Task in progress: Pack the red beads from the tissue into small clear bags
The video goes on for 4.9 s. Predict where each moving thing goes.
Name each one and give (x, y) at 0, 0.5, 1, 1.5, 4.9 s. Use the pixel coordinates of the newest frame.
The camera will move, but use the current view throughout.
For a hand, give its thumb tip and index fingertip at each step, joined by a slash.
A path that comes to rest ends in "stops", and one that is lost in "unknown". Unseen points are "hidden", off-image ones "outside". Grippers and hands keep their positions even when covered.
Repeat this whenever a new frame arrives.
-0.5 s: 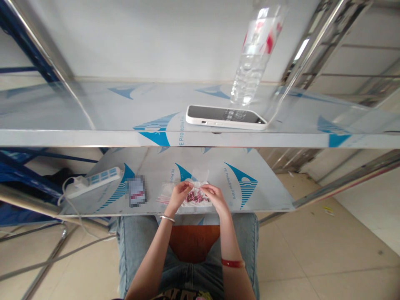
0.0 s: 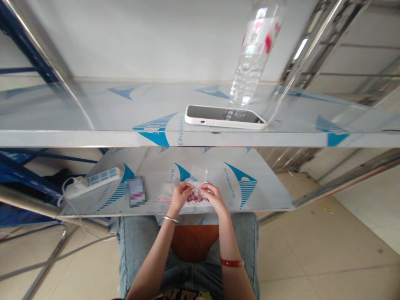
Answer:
small clear zip bag: (198, 178) (198, 179) (199, 180) (198, 180) (168, 194)
left hand: (194, 187)/(194, 189) (196, 189)/(195, 190) (196, 190)/(197, 191) (194, 189)/(196, 191) (188, 229)/(189, 232)

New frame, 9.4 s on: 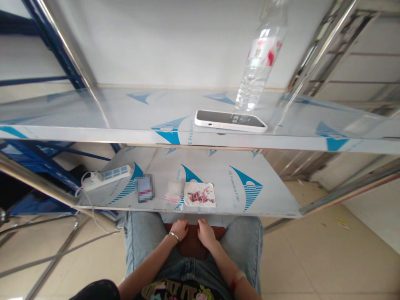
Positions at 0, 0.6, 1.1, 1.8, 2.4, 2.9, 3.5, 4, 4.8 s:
left hand: (187, 226)/(188, 227) (188, 224)/(189, 225) (188, 224)/(190, 225) (188, 227)/(189, 228) (188, 232)/(188, 232) (188, 232)/(188, 232) (188, 230)/(189, 231) (187, 228)/(187, 230) (173, 196)/(164, 193)
right hand: (202, 228)/(197, 225) (201, 225)/(197, 224) (200, 225)/(197, 224) (199, 230)/(196, 228) (197, 235)/(194, 231) (197, 235)/(194, 232) (198, 233)/(195, 231) (199, 230)/(196, 229) (198, 232)/(195, 234)

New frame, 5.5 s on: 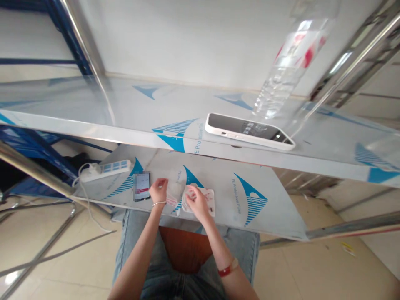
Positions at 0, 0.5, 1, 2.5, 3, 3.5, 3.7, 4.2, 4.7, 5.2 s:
small clear zip bag: (172, 187) (188, 186) (186, 194) stops
left hand: (167, 181)/(167, 182) (188, 182)/(188, 180) (188, 192)/(189, 191) (187, 196)/(189, 193) (188, 196)/(191, 191) (188, 196)/(188, 197) stops
right hand: (187, 196)/(187, 187) (191, 185)/(187, 187) (187, 194)/(186, 194) stops

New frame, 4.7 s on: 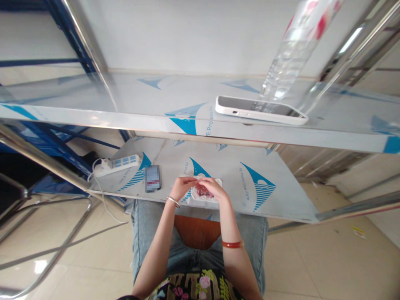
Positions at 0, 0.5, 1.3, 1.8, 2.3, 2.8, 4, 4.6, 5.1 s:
left hand: (197, 183)/(198, 182) (198, 186)/(197, 183) (197, 183)/(196, 182) (199, 185)/(197, 183) (197, 186)/(198, 188) (194, 184)/(196, 186) (192, 186)/(195, 179) (195, 187)/(196, 181) (200, 191)/(199, 191)

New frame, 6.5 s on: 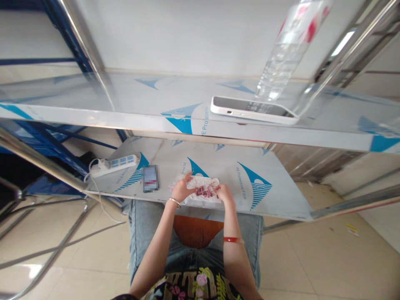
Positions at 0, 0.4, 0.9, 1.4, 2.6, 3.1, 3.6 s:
right hand: (213, 188)/(215, 190) (203, 176)/(205, 177) (202, 178)/(202, 178) (212, 181)/(213, 178) (198, 177)/(199, 178) (210, 189)/(210, 187) (213, 189)/(213, 188)

